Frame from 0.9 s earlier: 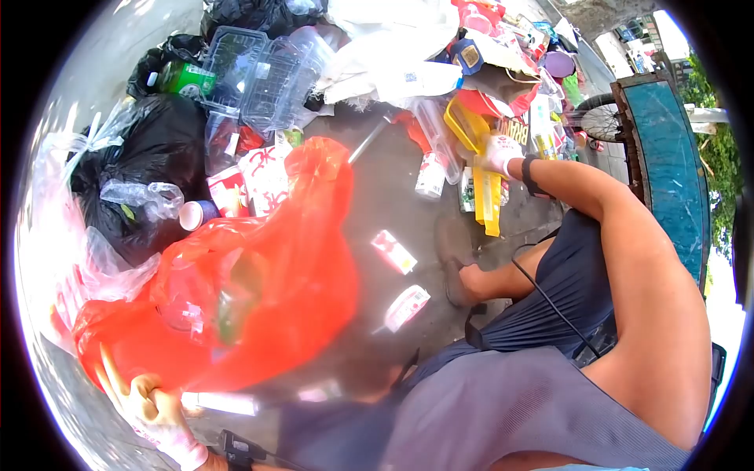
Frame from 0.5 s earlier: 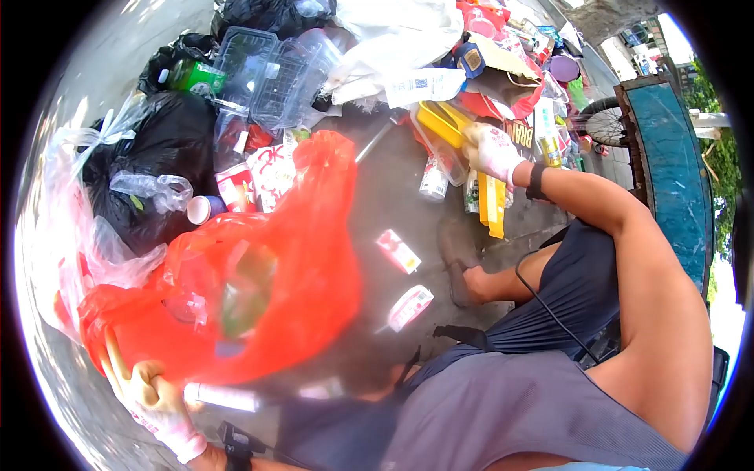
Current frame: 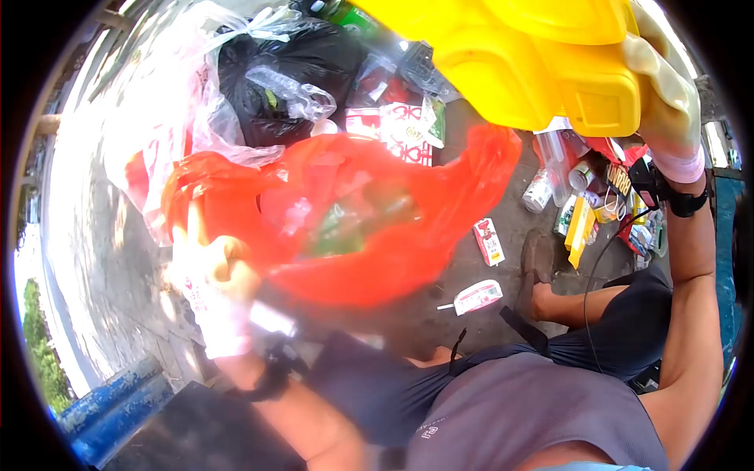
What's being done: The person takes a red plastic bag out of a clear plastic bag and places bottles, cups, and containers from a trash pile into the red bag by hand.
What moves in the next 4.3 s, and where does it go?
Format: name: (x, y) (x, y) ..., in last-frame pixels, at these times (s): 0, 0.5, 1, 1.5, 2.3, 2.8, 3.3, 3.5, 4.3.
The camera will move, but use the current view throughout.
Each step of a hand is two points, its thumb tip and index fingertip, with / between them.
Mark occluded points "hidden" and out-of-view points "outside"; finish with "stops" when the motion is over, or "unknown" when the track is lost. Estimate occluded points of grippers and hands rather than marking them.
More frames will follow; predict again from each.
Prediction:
red plastic bag: (348, 218) (307, 253) (363, 213) (351, 219) (332, 227) (366, 214) (360, 219) (344, 253) (359, 212)
yellow plastic container: (530, 53) (299, 211) (331, 244) stops
clear plastic tub with orange label: (555, 160) (555, 160) (559, 157) (522, 71) hidden hidden hidden hidden hidden
clear bottle with white and red label: (538, 191) (538, 191) (538, 191) (538, 191) (538, 191) (538, 191) (494, 69) (366, 203) (370, 227)
left hand: (224, 259)/(233, 257) (224, 268)/(226, 274) (219, 259)/(222, 260) (236, 250)/(235, 252) (226, 266)/(229, 269) (232, 255)/(230, 265) (247, 244)/(243, 248) (243, 246)/(239, 250) (215, 269)/(223, 269)
right hand: (620, 65)/(590, 15) (300, 195)/(303, 184) (550, 155)/(560, 159) (546, 67)/(539, 60) (417, 129)/(408, 91) (524, 189)/(529, 163) (492, 75)/(478, 52) (351, 203)/(350, 159) (627, 130)/(643, 113)

